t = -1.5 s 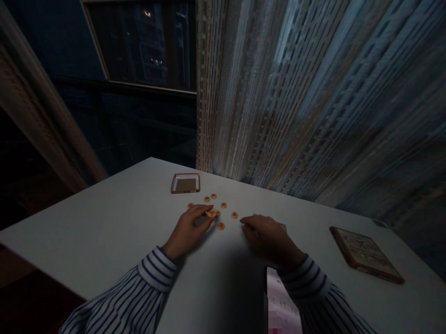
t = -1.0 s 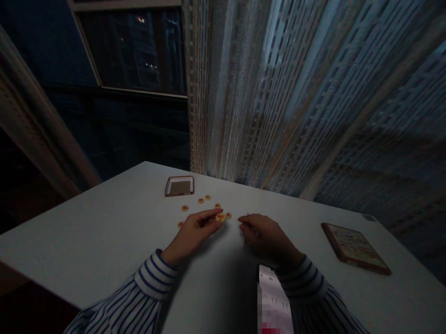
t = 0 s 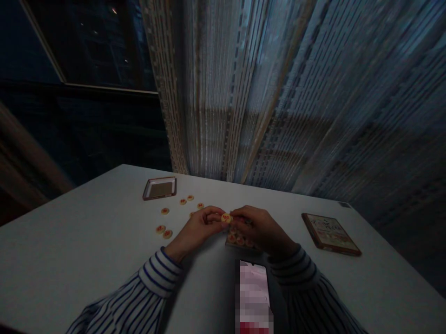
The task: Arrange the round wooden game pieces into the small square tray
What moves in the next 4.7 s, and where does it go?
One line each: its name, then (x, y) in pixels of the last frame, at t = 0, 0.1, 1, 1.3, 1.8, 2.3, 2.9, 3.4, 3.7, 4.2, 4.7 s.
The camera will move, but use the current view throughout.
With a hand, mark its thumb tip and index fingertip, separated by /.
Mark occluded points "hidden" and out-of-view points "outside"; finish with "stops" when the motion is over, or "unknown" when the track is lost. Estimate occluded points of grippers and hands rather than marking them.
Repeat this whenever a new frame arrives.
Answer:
round wooden game piece with red character: (226, 218) (228, 217) (234, 219) (235, 221) (237, 223) (242, 222) (251, 220) (252, 225) (252, 228) stops
left hand: (229, 225)/(226, 215) (231, 224)/(229, 215) (234, 224)/(234, 215) (235, 226)/(233, 219) (237, 228)/(235, 221) (230, 227)/(229, 221) (232, 246)/(234, 224) stops
right hand: (233, 223)/(228, 218) (235, 222)/(231, 218) (237, 224)/(232, 217) (237, 225)/(232, 219) (237, 227)/(234, 221) (244, 227)/(240, 220) (253, 223)/(250, 220) (255, 228)/(252, 226) (254, 230)/(253, 229) (254, 232)/(252, 232) (253, 233)/(252, 234)

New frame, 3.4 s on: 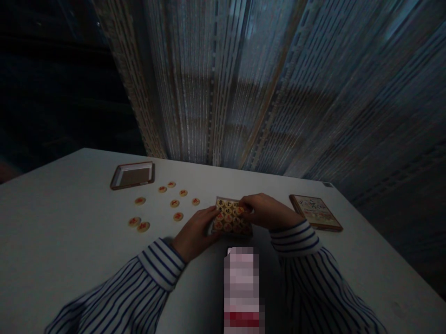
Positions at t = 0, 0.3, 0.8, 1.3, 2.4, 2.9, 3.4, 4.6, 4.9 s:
round wooden game piece with red character: (240, 211) (240, 213) (238, 215) (238, 216) stops
right hand: (243, 213)/(239, 211) (242, 215)/(240, 214) (241, 217)/(240, 217) (240, 218)/(240, 219) (242, 218)/(240, 222) (242, 218)/(239, 221) (251, 207)/(249, 208) stops

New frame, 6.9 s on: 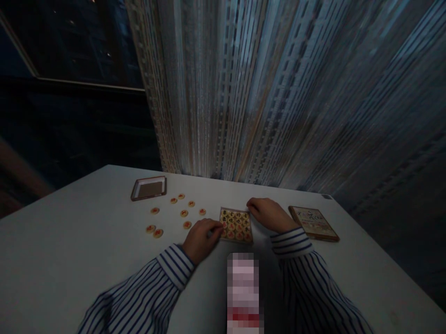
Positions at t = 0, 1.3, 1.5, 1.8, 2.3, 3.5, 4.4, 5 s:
round wooden game piece with red character: (181, 196) hidden hidden hidden (183, 196) (192, 180) (211, 184) (226, 197)
left hand: (221, 229)/(223, 228) (190, 194)/(191, 196) (185, 191)/(186, 189) (180, 193)/(179, 185) (182, 196)/(180, 197) (191, 183)/(194, 176) (210, 186)/(214, 184) (228, 202)/(227, 194)
right hand: (251, 207)/(247, 209) (227, 206)/(224, 207) (221, 205)/(218, 205) (206, 201)/(204, 197) (203, 202)/(201, 198) (211, 203)/(209, 199) (235, 199)/(231, 193) (244, 199)/(238, 191)

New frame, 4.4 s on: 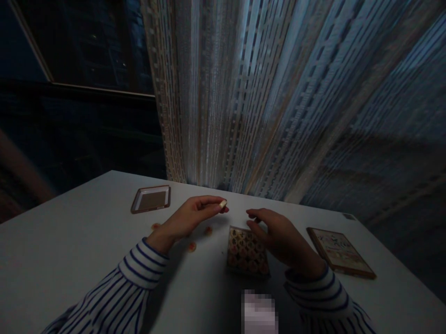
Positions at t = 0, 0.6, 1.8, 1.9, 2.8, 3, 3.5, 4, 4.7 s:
round wooden game piece with red character: (223, 204) (242, 221) (238, 238) (238, 238) (239, 238) (240, 238) (250, 236) (259, 242) (264, 248)
left hand: (223, 208)/(227, 203) (245, 229)/(242, 217) (239, 245)/(235, 235) (239, 244)/(237, 234) (238, 243)/(238, 232) (237, 241)/(237, 232) (227, 240)/(230, 235) (228, 244)/(232, 238) (230, 246)/(234, 241)
right hand: (250, 223)/(245, 214) (264, 226)/(255, 214) (244, 242)/(240, 239) (243, 241)/(240, 239) (241, 243)/(237, 237) (244, 244)/(239, 236) (253, 243)/(248, 236) (262, 246)/(255, 241) (266, 250)/(263, 248)

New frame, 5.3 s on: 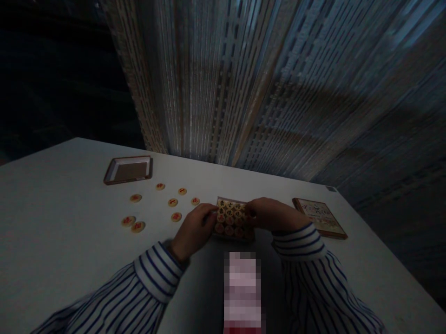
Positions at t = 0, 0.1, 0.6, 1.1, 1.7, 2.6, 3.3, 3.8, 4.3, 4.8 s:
right hand: (252, 221)/(248, 219) (252, 221)/(249, 219) (252, 224)/(249, 220) (251, 223)/(248, 222) (252, 222)/(248, 221) (252, 222)/(249, 221) (250, 221)/(243, 219) (245, 222)/(239, 223) (241, 221)/(235, 221) (240, 220)/(235, 220)

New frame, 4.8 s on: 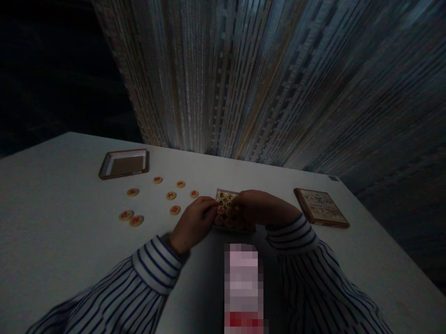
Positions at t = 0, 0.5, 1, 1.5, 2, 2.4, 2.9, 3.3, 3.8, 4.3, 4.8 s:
right hand: (240, 212)/(235, 212) (241, 213)/(236, 213) (248, 211)/(242, 210) (255, 200)/(248, 199) (244, 214)/(238, 206) (243, 215)/(237, 210) (243, 216)/(237, 210) (239, 214)/(234, 204) (233, 213)/(228, 209) (233, 213)/(227, 209) (235, 219)/(233, 216)

